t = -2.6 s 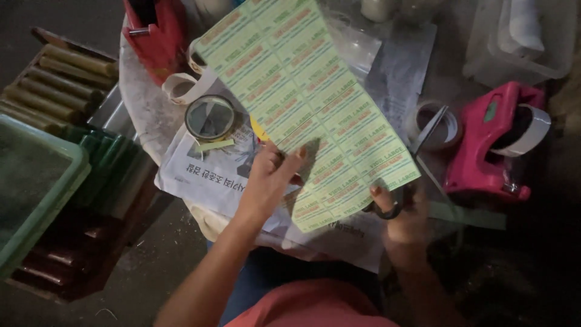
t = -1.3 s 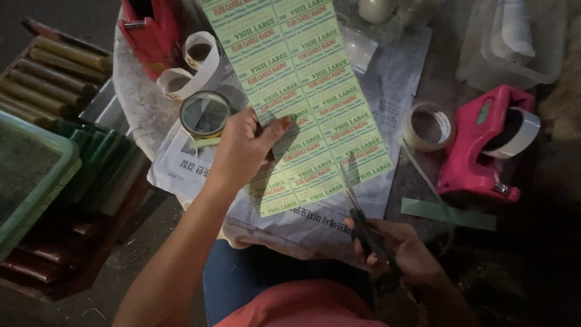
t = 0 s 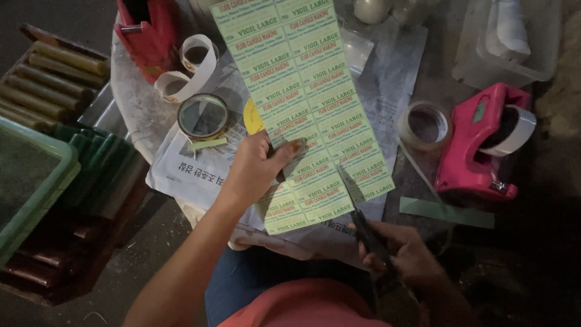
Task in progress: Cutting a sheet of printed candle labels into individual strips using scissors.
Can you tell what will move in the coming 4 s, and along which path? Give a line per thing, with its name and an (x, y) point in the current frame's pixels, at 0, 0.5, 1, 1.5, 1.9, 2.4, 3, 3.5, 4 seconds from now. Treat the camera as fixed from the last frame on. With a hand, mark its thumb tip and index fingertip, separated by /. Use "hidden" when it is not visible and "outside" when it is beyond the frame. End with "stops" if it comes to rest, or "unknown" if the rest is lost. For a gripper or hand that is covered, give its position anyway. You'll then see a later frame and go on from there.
black-handled scissors: (360, 220) (363, 223) (366, 224) (364, 218) (364, 217) (364, 209) (364, 202) (358, 200) (354, 195)
green printed label sheet: (301, 109) (310, 119) (318, 129) (325, 143) (331, 147) (336, 156) (336, 186) (333, 192) (332, 192)
left hand: (298, 145)/(265, 161) (309, 156)/(278, 177) (316, 167)/(309, 180) (324, 178)/(328, 172) (327, 186)/(330, 170) (331, 192)/(332, 172) (336, 203)/(336, 180) (331, 204)/(334, 177) (332, 210)/(332, 188)
right hand: (362, 262)/(353, 228) (359, 256)/(362, 253) (357, 256)/(346, 225) (362, 251)/(354, 229) (364, 252)/(350, 221) (364, 243)/(351, 218) (366, 234)/(353, 221) (360, 229)/(342, 217) (356, 223)/(350, 221)

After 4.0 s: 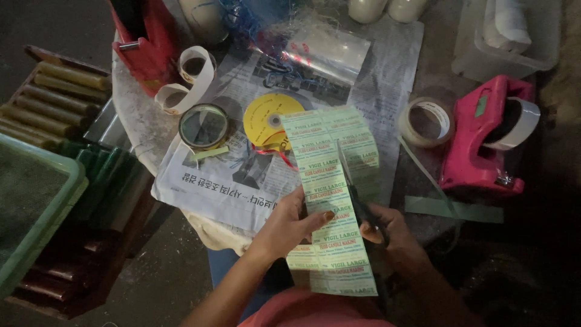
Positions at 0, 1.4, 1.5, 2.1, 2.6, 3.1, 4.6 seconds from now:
black-handled scissors: (355, 196) (355, 180) (354, 175) (358, 161) (359, 145) (388, 173) (349, 213)
green printed label sheet: (331, 195) (333, 201) (333, 202) (337, 204) (329, 184) (316, 142) (312, 132)
left hand: (332, 213)/(331, 191) (336, 222)/(337, 200) (339, 223)/(340, 201) (342, 228)/(344, 205) (333, 208)/(322, 198) (276, 142)/(262, 120) (299, 175)/(304, 164)
right hand: (358, 225)/(352, 222) (349, 203)/(342, 197) (352, 199)/(347, 193) (351, 181)/(350, 185) (351, 163)/(351, 168) (377, 200)/(378, 203) (354, 254)/(343, 226)

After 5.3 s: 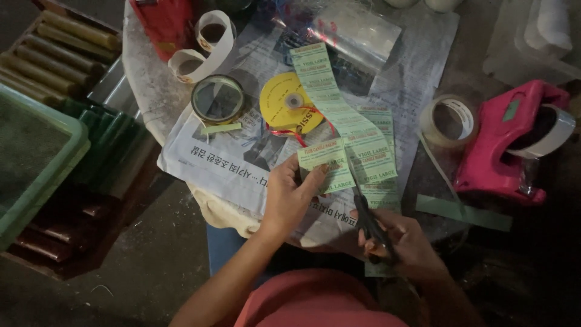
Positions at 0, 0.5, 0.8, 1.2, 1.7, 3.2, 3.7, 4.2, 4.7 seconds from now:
black-handled scissors: (361, 203) (363, 201) (363, 201) (363, 196) (390, 164) (364, 201) stops
small green label piece: hidden hidden (330, 175) (318, 169) (343, 176) (336, 154) (335, 153) (335, 158) (337, 163)
left hand: (323, 166)/(327, 153) (328, 173)/(332, 163) (330, 176)/(334, 166) (314, 171)/(318, 158) (343, 189)/(335, 193) (336, 161)/(327, 175) (334, 161)/(326, 174) (336, 164)/(328, 174) (337, 170)/(323, 184)
right hand: (361, 246)/(352, 215) (363, 241)/(352, 214) (363, 237)/(352, 217) (362, 235)/(353, 210) (359, 195)/(374, 178) (377, 223)/(355, 211) (362, 246)/(354, 210) stops

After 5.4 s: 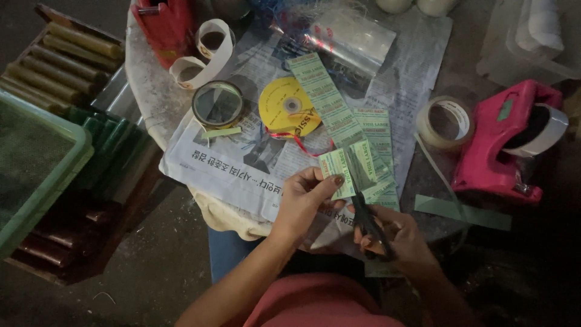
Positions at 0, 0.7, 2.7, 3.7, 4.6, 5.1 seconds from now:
black-handled scissors: (360, 202) (360, 199) hidden (459, 202) (440, 202) (431, 204)
small green label piece: (337, 174) (309, 175) hidden (345, 189) (344, 197) (348, 193)
left hand: (337, 178)/(331, 185) (310, 178)/(302, 173) (505, 267)/(525, 252) (340, 181)/(343, 165) (350, 179)/(350, 157) (348, 178)/(354, 164)

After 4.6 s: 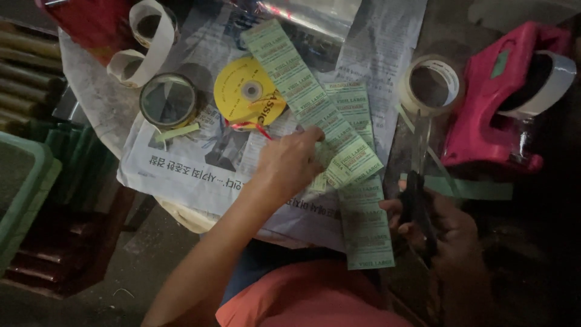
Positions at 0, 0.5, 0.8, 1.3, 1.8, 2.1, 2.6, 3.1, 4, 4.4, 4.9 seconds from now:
black-handled scissors: (416, 183) (408, 185) (407, 184) (438, 193) (425, 201) (420, 202) (417, 203) (395, 199) (363, 202) stops
green printed label sheet: (310, 104) (310, 104) (310, 104) (310, 104) (317, 118) (317, 116) (332, 75) (316, 82) (285, 175) (285, 176) (288, 179)
small green label piece: (317, 183) (319, 180) (322, 176) (386, 128) stops
small green label piece: (338, 173) (336, 173) (340, 171) (407, 131) stops
left hand: (319, 165)/(317, 140) (315, 165)/(320, 148) (327, 157)/(328, 145) (368, 119)/(377, 88) (325, 145)/(348, 114) (328, 143)/(345, 115) (332, 50)/(337, 68) (210, 50)/(208, 84) (272, 155)/(262, 171) (276, 156)/(263, 174) (279, 159)/(263, 177)
right hand: (403, 226)/(404, 184) (398, 224)/(398, 186) (396, 221)/(397, 188) (429, 228)/(424, 198) (419, 244)/(414, 203) (402, 246)/(407, 205) (401, 240)/(402, 213) (390, 238)/(386, 199) (371, 246)/(356, 211) (374, 234)/(356, 210) (369, 248)/(357, 212)

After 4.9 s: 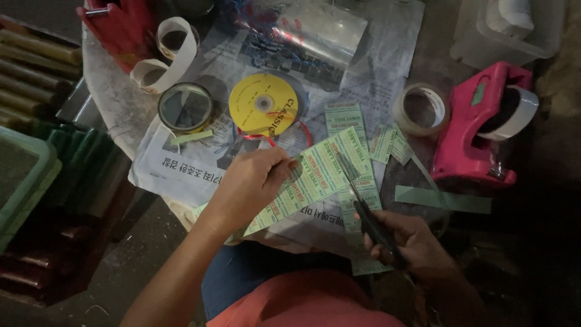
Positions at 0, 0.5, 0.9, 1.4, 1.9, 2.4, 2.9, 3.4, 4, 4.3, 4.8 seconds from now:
black-handled scissors: (362, 208) (361, 207) (364, 207) (364, 203) (360, 223) (353, 215) (352, 211) (355, 210) (368, 207) (355, 225) (350, 218)
green printed label sheet: (298, 183) (300, 192) (302, 198) (287, 200) (273, 183) (280, 192) (284, 197) (290, 202) (275, 200) (278, 193) (285, 197)
left hand: (292, 164)/(276, 180) (298, 170)/(279, 187) (301, 175)/(287, 191) (286, 182)/(271, 194) (266, 163)/(262, 175) (278, 170)/(272, 180) (282, 174)/(274, 190) (294, 181)/(281, 195) (287, 170)/(279, 181) (288, 163)/(278, 175) (297, 166)/(286, 178)
right hand: (368, 251)/(356, 218) (365, 250)/(354, 217) (368, 245)/(356, 212) (368, 239)/(358, 212) (370, 252)/(356, 229) (363, 240)/(347, 224) (360, 255)/(348, 220) (360, 253)/(348, 218) (370, 244)/(359, 216) (370, 242)/(350, 236) (361, 250)/(344, 230)

